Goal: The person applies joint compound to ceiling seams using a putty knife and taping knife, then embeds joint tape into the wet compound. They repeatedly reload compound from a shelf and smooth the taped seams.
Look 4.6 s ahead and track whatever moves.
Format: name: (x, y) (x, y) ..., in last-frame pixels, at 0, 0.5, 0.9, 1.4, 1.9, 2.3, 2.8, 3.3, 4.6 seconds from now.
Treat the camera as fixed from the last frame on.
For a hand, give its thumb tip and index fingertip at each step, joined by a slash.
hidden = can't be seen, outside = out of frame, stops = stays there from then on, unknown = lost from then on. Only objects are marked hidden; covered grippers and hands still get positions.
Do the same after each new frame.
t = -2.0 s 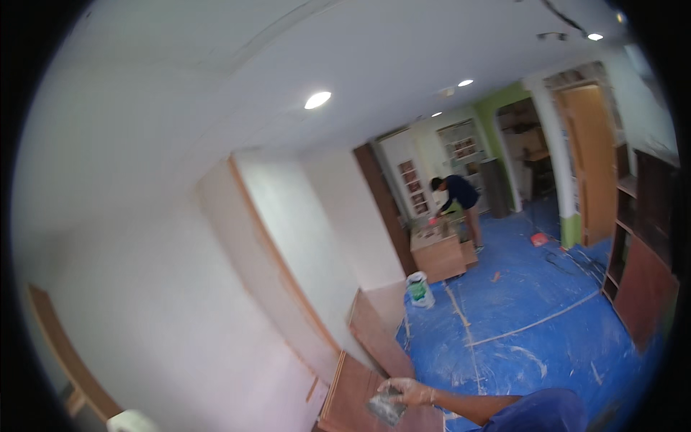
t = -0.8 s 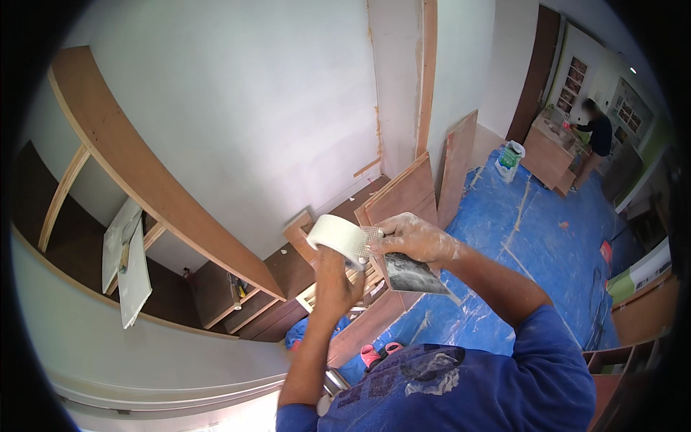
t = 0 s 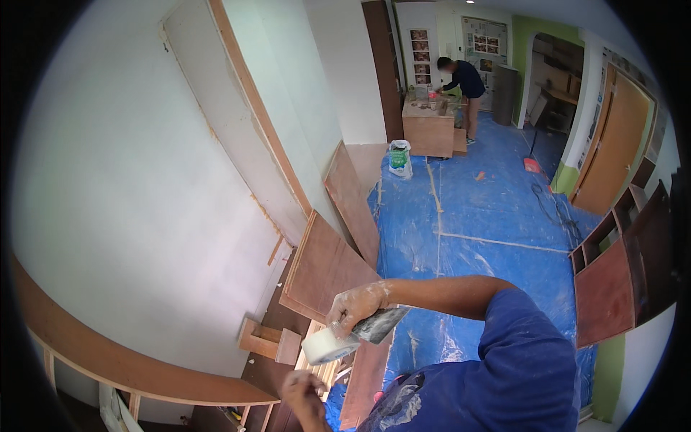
roll of white mesh joint tape: (329, 346) (297, 322) (204, 150) hidden hidden outside (194, 181) (282, 303) (353, 421)
wide metal taping knife: (378, 323) (398, 260) (461, 44) hidden hidden hidden hidden outside (349, 297)
left hand: (315, 379)/(311, 368) (307, 351)/(294, 309) (230, 205)/(246, 180) outside unknown
right hand: (340, 341)/(340, 341) (345, 262)/(343, 253) outside unknown

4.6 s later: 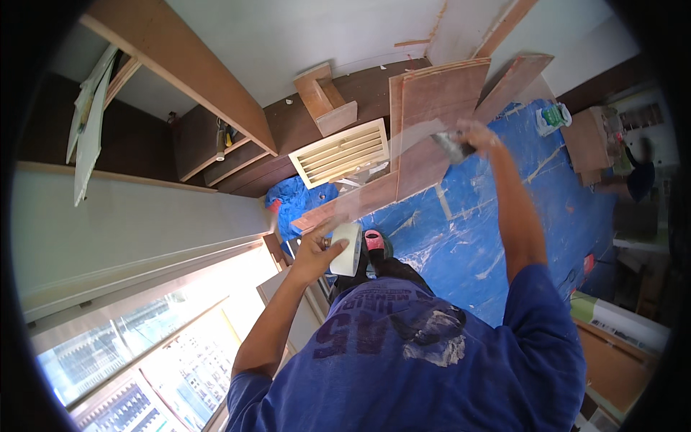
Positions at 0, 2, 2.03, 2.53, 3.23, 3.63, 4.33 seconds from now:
roll of white mesh joint tape: (345, 248) (345, 217) (346, 217) (356, 217) (363, 212) (364, 213) (264, 184)
wide metal taping knife: (455, 145) (347, 201) (348, 202) (349, 207) (362, 200) (358, 193) (404, 207)
left hand: (347, 243)/(348, 219) (335, 215)/(323, 179) (336, 217)/(328, 183) (350, 218)/(346, 186) (356, 209)/(350, 167) (358, 210)/(352, 167) (257, 199)/(210, 170)
right hand: (449, 133)/(451, 125) (374, 219)/(348, 203) (377, 219)/(352, 203) (378, 228)/(351, 207) (394, 226)/(366, 199) (388, 212)/(360, 194) (407, 197)/(403, 192)

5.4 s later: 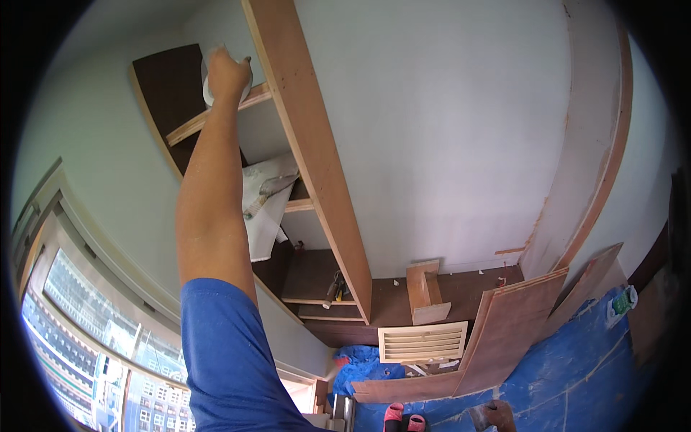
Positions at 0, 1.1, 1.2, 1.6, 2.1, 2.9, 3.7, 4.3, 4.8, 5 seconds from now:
roll of white mesh joint tape: (223, 87) (239, 86) (239, 86) (239, 86) (239, 86) hidden hidden hidden hidden hidden
wide metal taping knife: (483, 417) (493, 381) (495, 374) (562, 358) hidden hidden hidden hidden hidden hidden
strip of mesh joint tape: hidden (223, 118) (245, 89) (591, 291) hidden hidden hidden hidden hidden hidden
left hand: (243, 54)/(219, 43) (190, 36)/(195, 28) (209, 25)/(223, 12) (586, 241)/(607, 247) unknown
right hand: (482, 407)/(485, 409) (500, 381)/(503, 375) (504, 364)/(506, 359) (566, 320)/(561, 287) unknown

